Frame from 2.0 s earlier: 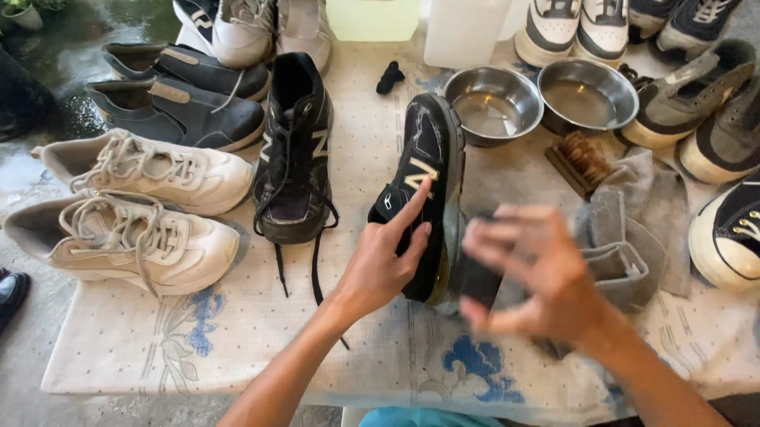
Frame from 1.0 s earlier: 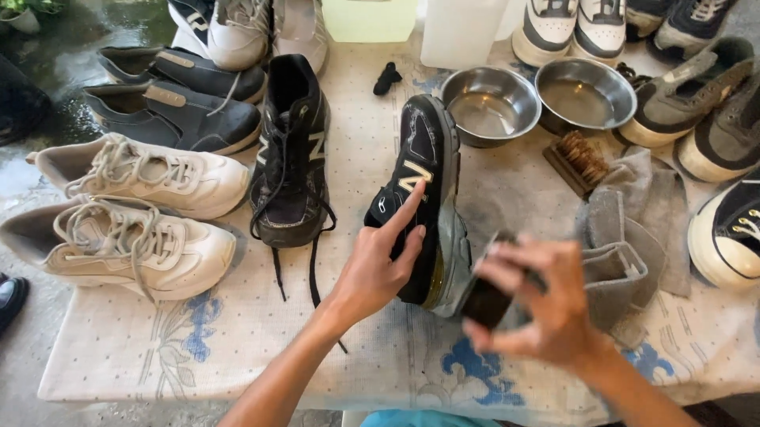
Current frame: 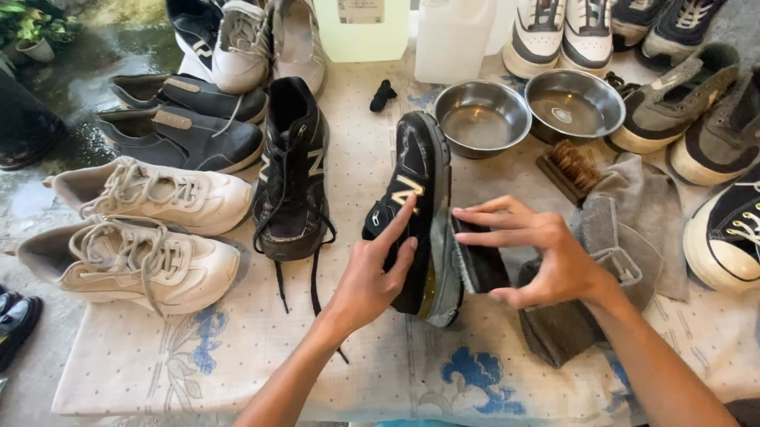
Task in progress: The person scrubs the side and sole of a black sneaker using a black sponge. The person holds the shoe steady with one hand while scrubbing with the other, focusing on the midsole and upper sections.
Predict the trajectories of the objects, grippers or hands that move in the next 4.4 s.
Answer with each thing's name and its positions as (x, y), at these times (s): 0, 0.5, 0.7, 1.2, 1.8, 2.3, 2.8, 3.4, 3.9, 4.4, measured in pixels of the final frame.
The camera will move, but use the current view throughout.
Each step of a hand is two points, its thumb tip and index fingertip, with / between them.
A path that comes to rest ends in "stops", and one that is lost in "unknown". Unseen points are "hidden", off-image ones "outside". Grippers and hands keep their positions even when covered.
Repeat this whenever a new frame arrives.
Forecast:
black scrubbing sponge block: (480, 254) (451, 287) (450, 263) (464, 245) (460, 250) (467, 215) (474, 198) stops
right hand: (482, 293)/(460, 239) (436, 334)/(427, 271) (428, 299)/(430, 238) (442, 284)/(449, 226) (450, 290)/(448, 233) (450, 246)/(457, 202) (455, 214)/(468, 181) (453, 220)/(465, 186) stops

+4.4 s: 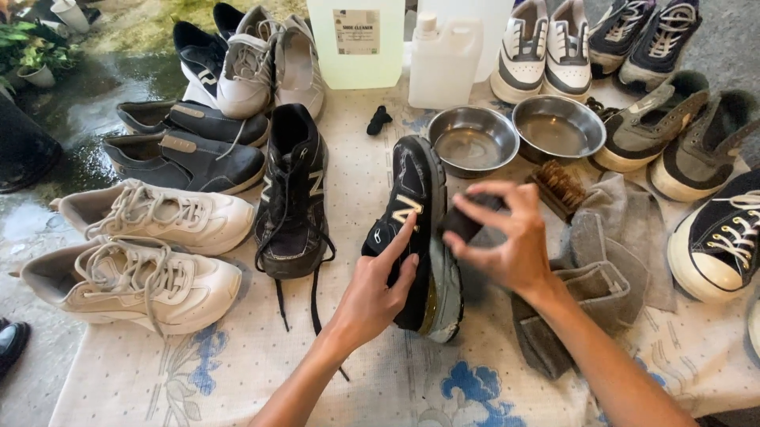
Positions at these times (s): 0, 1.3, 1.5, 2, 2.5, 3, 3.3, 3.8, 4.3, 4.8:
black scrubbing sponge block: (470, 217) (463, 227) (474, 212) (477, 208) (475, 201) (474, 199) (469, 211) (464, 226) (464, 279) (455, 282)
right hand: (448, 237)/(454, 203) (447, 244)/(455, 212) (449, 224)/(468, 197) (447, 223)/(466, 192) (450, 222)/(465, 187) (451, 220)/(465, 184) (450, 229)/(458, 194) (449, 252)/(452, 208) (467, 322)/(439, 262) (451, 333)/(431, 276)

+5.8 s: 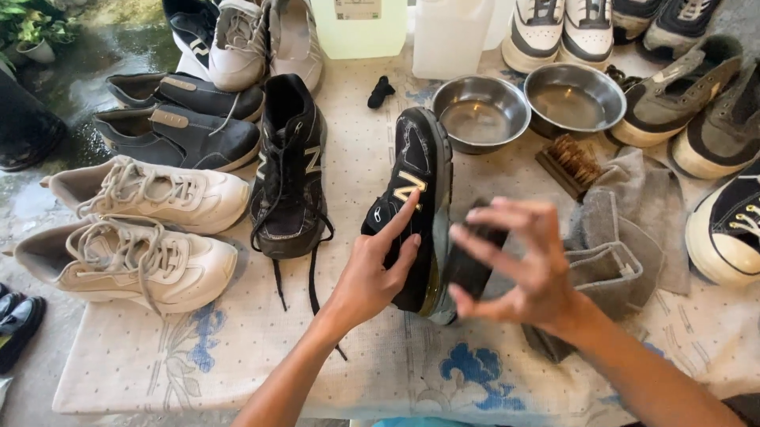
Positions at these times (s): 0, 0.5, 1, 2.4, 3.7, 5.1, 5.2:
black New Balance sneaker without laces: (414, 211) (414, 208) (415, 207) (414, 209) (424, 206) stops
black scrubbing sponge block: (474, 253) (465, 294) (467, 309) (463, 289) (490, 281) (502, 271) (468, 315)
left hand: (417, 242)/(415, 189) (415, 241)/(415, 189) (420, 243)/(419, 188) (418, 243)/(417, 189) (441, 236)/(439, 186) stops
right hand: (447, 291)/(459, 232) (437, 325)/(447, 272) (444, 348)/(451, 292) (437, 323)/(445, 271) (455, 315)/(481, 265) (466, 304)/(494, 246) (440, 350)/(457, 295)

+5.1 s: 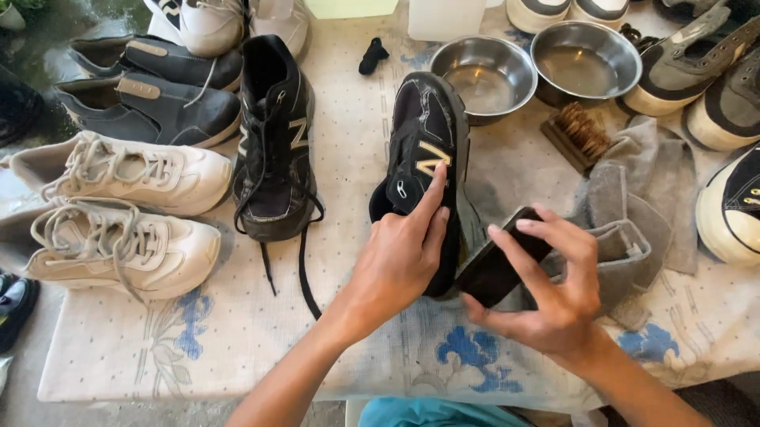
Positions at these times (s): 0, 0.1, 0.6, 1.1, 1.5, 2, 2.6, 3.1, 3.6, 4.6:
black New Balance sneaker without laces: (425, 184) (424, 188) (423, 187) (420, 188) (416, 189) (411, 192) (412, 198) stops
black scrubbing sponge block: (503, 259) (466, 304) (485, 276) (486, 254) (477, 277) (467, 260) (472, 224) (465, 223) (469, 206) (478, 168)
left hand: (444, 216)/(443, 162) (443, 219)/(442, 166) (441, 220)/(441, 167) (434, 218)/(436, 167) (427, 222)/(427, 167) (416, 222)/(419, 168) (412, 222)/(420, 175) (412, 221)/(420, 173) stops
right hand: (465, 293)/(496, 231) (436, 340)/(455, 284) (451, 319)/(475, 254) (462, 308)/(474, 236) (464, 335)/(455, 266) (461, 314)/(447, 246) (467, 266)/(453, 208) (457, 265)/(444, 207) (453, 238)/(451, 186) (453, 193)/(466, 153)

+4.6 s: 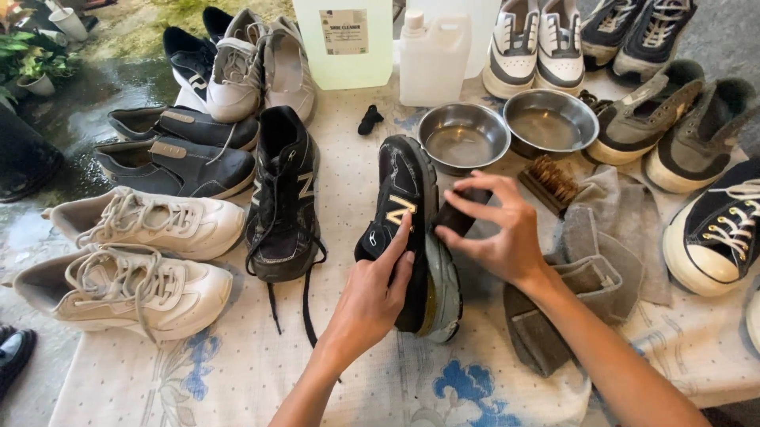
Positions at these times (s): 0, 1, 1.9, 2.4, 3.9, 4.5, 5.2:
black scrubbing sponge block: (461, 210) (458, 211) (456, 213) (454, 217) (465, 230) (456, 250) (457, 298)
right hand: (440, 232)/(450, 197) (438, 231)/(447, 194) (435, 238)/(442, 200) (433, 240)/(438, 202) (443, 256)/(444, 219) (437, 283)/(434, 243) (439, 349)/(429, 304)

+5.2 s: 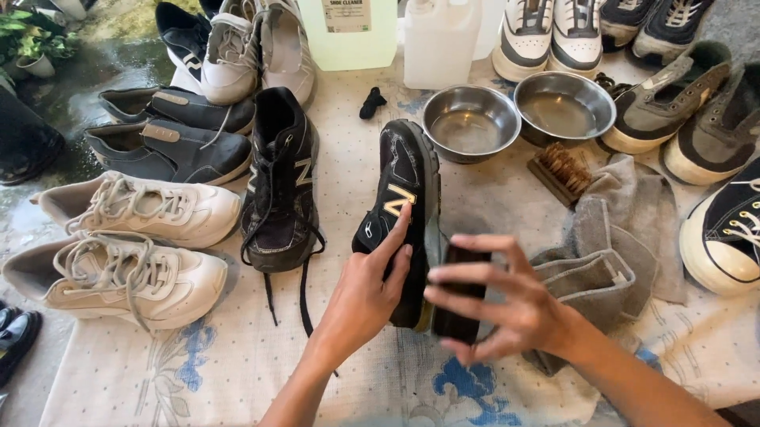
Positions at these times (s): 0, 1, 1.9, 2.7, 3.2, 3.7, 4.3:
black scrubbing sponge block: (461, 293) (470, 285) (478, 265) (458, 323) (481, 270) (451, 328) (463, 305)
right hand: (440, 345)/(431, 299) (442, 314)/(431, 287) (447, 296)/(456, 247) (427, 365)/(423, 323) (445, 307)/(455, 260) (431, 377)/(419, 331) (451, 359)/(431, 315)

